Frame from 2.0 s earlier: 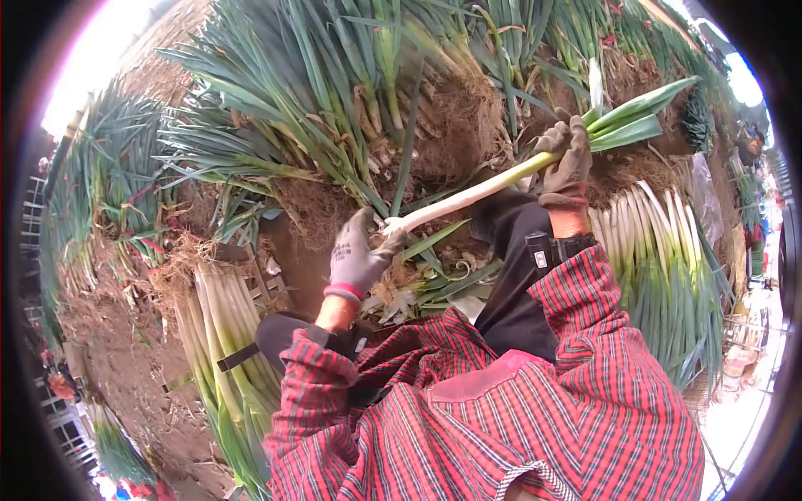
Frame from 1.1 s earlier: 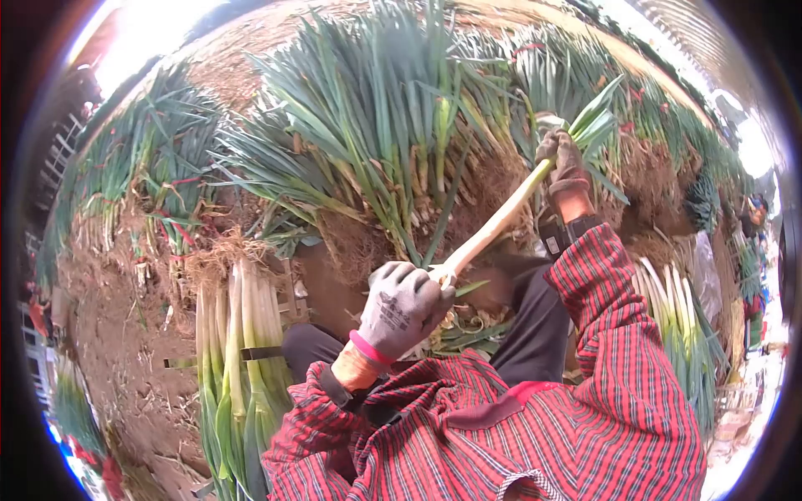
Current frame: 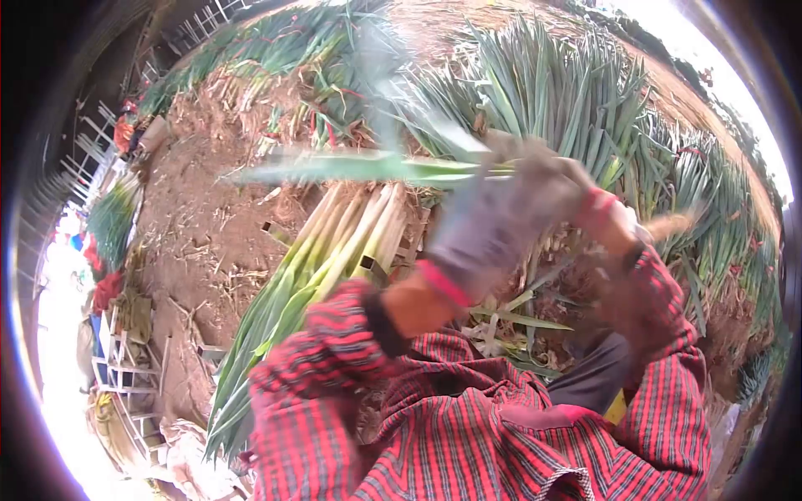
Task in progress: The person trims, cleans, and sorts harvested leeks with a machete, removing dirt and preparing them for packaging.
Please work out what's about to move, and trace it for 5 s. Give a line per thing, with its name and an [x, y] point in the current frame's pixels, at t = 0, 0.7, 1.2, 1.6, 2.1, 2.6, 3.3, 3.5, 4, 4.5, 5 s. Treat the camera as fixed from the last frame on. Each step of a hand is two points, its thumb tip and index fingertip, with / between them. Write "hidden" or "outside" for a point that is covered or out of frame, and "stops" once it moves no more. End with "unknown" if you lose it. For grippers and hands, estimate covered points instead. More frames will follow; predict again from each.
leek with thick white stalk: [489, 169] [304, 274] [320, 255] [317, 261] hidden hidden hidden hidden hidden hidden hidden
leek with slender curved stalk: [534, 217] [534, 217] [534, 217] [534, 217] [539, 205] [563, 198] [542, 197] [512, 162] [601, 211] [686, 237] [634, 249]
left hand: [527, 212]/[562, 182] [280, 304]/[273, 301] [299, 292]/[294, 269] [303, 275]/[306, 273] [501, 247]/[508, 239] [531, 219]/[535, 218] [533, 174]/[520, 167] [528, 135]/[521, 127] [585, 210]/[585, 205] [523, 309]/[518, 308] [621, 220]/[619, 214]
right hand: [535, 201]/[514, 176] [456, 239]/[455, 234] [471, 287]/[469, 281] [516, 310]/[516, 303] [531, 260]/[548, 248] [549, 254]/[550, 237] [556, 289]/[553, 275] [530, 346]/[527, 338] [595, 223]/[584, 220] [707, 211]/[695, 192] [631, 245]/[620, 234]

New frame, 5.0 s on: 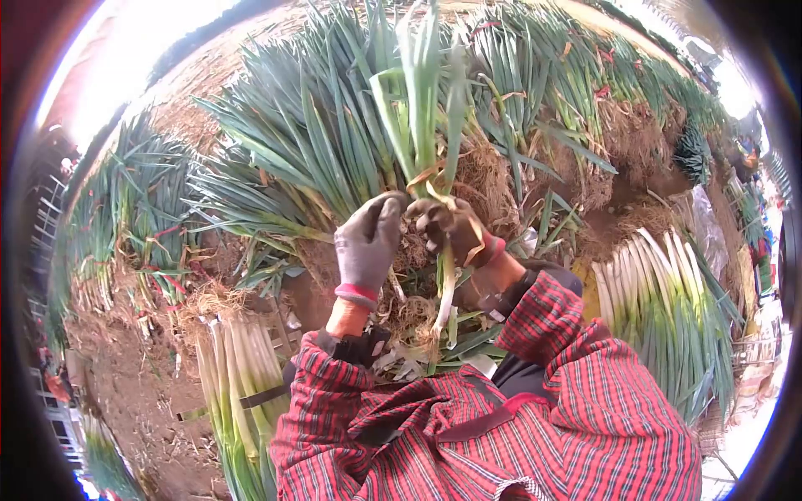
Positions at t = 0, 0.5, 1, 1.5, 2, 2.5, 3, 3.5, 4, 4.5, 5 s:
leek with slender curved stalk: [435, 210] [367, 237] [377, 229] [321, 226] [255, 213] [321, 228] [357, 222] [358, 230] [313, 219] [302, 203] [304, 216]
left hand: [387, 203]/[385, 194] [355, 209]/[359, 202] [353, 209]/[357, 207] [324, 208]/[325, 199] [250, 196]/[245, 187] [317, 200]/[323, 188] [356, 197]/[346, 187] [353, 211]/[339, 189] [298, 183]/[295, 173] [293, 172]/[267, 168] [284, 177]/[257, 177]
right hand: [432, 206]/[413, 203] [458, 184]/[438, 191] [389, 244]/[390, 224] [413, 269]/[413, 267] [428, 283]/[436, 277] [372, 283]/[367, 267] [373, 235]/[386, 223] [392, 264]/[398, 254] [429, 352]/[420, 343] [402, 305]/[410, 273] [412, 316]/[417, 310]

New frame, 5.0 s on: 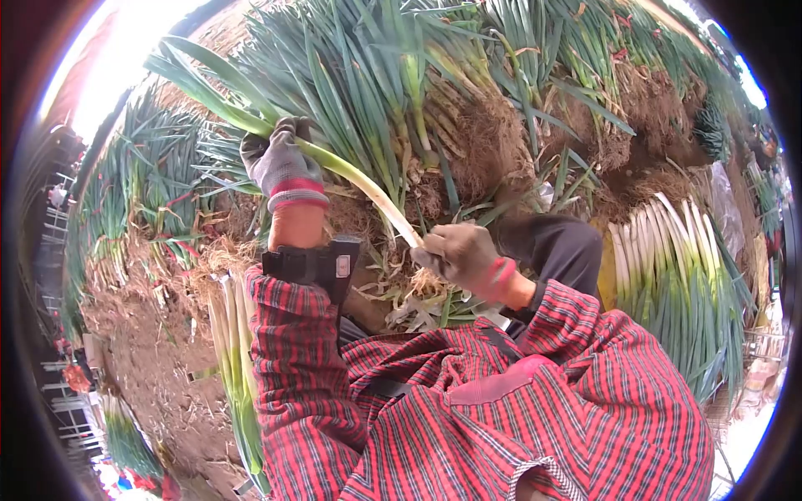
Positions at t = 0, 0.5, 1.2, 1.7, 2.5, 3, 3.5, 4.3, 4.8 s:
leek with slender curved stalk: [303, 148] [321, 134] [432, 183] [492, 219] [514, 251] [519, 261] [601, 329] hidden hidden
left hand: [287, 120]/[260, 122] [322, 127]/[299, 100] [469, 196]/[480, 173] [397, 210]/[403, 185] [453, 247]/[462, 231] [334, 220]/[336, 219] [369, 202]/[363, 197] [342, 259]/[330, 252] [368, 246]/[360, 244]
right hand: [419, 255]/[424, 250] [450, 193]/[453, 183] [501, 196]/[492, 160] [518, 242]/[530, 227] [513, 267]/[523, 281] [538, 274]/[547, 290] [594, 344]/[600, 343] [714, 380]/[716, 384] [424, 182]/[425, 171]

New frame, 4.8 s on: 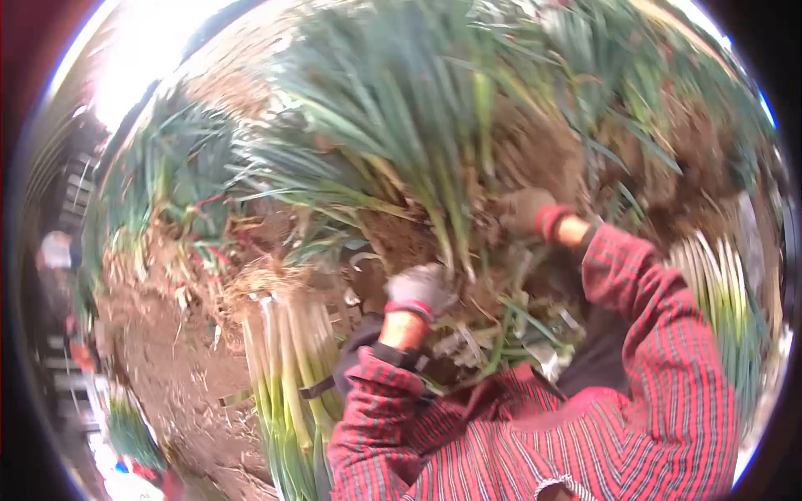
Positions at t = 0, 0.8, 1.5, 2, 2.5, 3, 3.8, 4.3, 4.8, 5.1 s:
leek with broad green leaves: [436, 213] [428, 200] [422, 197] [434, 198] [445, 200] [423, 218] [388, 204] [328, 194] [382, 194] [413, 179]
thin unpeeled leek: [459, 219] [460, 183] [395, 213] [408, 224] hidden hidden hidden [399, 220] [399, 220] hidden
left hand: [448, 286]/[435, 282] [442, 262]/[433, 255] [412, 215]/[409, 197] [419, 216]/[419, 204] [423, 221]/[417, 200] [410, 216]/[409, 210] [382, 199]/[371, 183] [321, 185]/[310, 170] [334, 187]/[360, 172] [338, 186]/[369, 162]
right hand: [506, 219]/[505, 207] [460, 215]/[461, 211] [428, 240]/[420, 236] [451, 231]/[444, 229] [450, 257]/[443, 240] [444, 268]/[443, 248] [483, 320]/[479, 305] [546, 341]/[547, 337] [440, 241]/[438, 219] [432, 250]/[419, 246]

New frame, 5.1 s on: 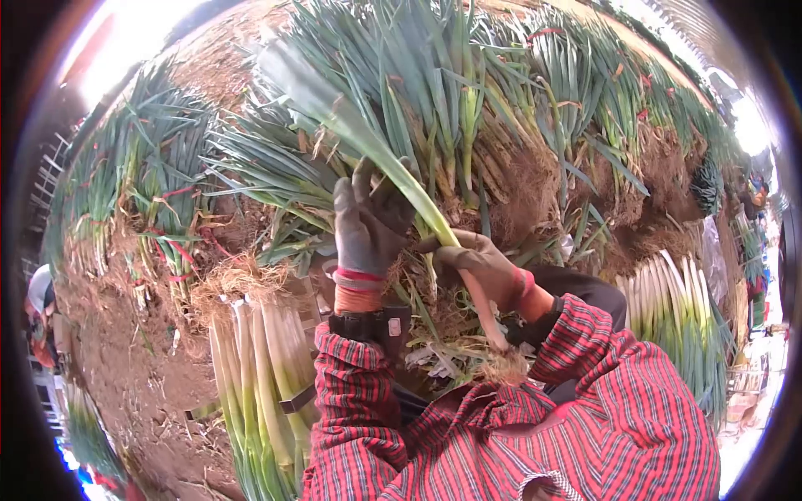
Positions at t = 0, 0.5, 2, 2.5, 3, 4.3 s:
leek with broad green leaves: [407, 185] [401, 186] [378, 180] [395, 194] [414, 158] [302, 105]
long outer leek leaf: hidden hidden [407, 157] [446, 193] [544, 225] [611, 257]
left hand: [351, 180]/[382, 159] [404, 196]/[398, 177] [394, 187]/[381, 169] [393, 194]/[392, 179] [410, 128]/[408, 117] [277, 67]/[284, 66]
right hand: [442, 254]/[424, 250] [423, 222]/[418, 204] [430, 230]/[430, 227] [450, 248]/[444, 229] [555, 291]/[550, 287] [617, 314]/[611, 310]

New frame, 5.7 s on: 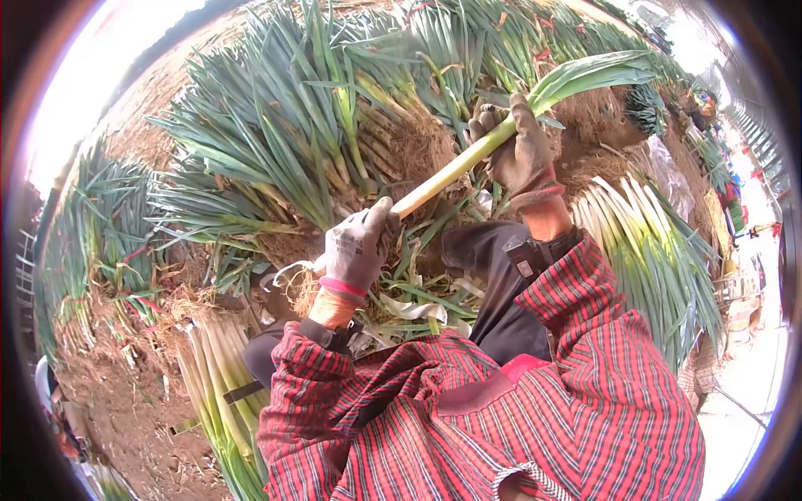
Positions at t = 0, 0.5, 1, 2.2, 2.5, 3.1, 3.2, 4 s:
leek with broad green leaves: [495, 138] [495, 166] [497, 163] [221, 457] [223, 451] [217, 420] stops
left hand: [389, 220]/[386, 204] [285, 198]/[306, 198] [358, 249]/[353, 232] [246, 484]/[223, 482] [228, 473]/[202, 464] [233, 443]/[215, 429] [231, 443]/[212, 429] [226, 429]/[223, 429]
right hand: [517, 98]/[508, 103] [522, 124]/[516, 125] [537, 118]/[531, 117] [225, 441]/[209, 439] [219, 434]/[210, 434] [200, 370]/[196, 365] [217, 349]/[215, 346] [202, 343]/[192, 348]

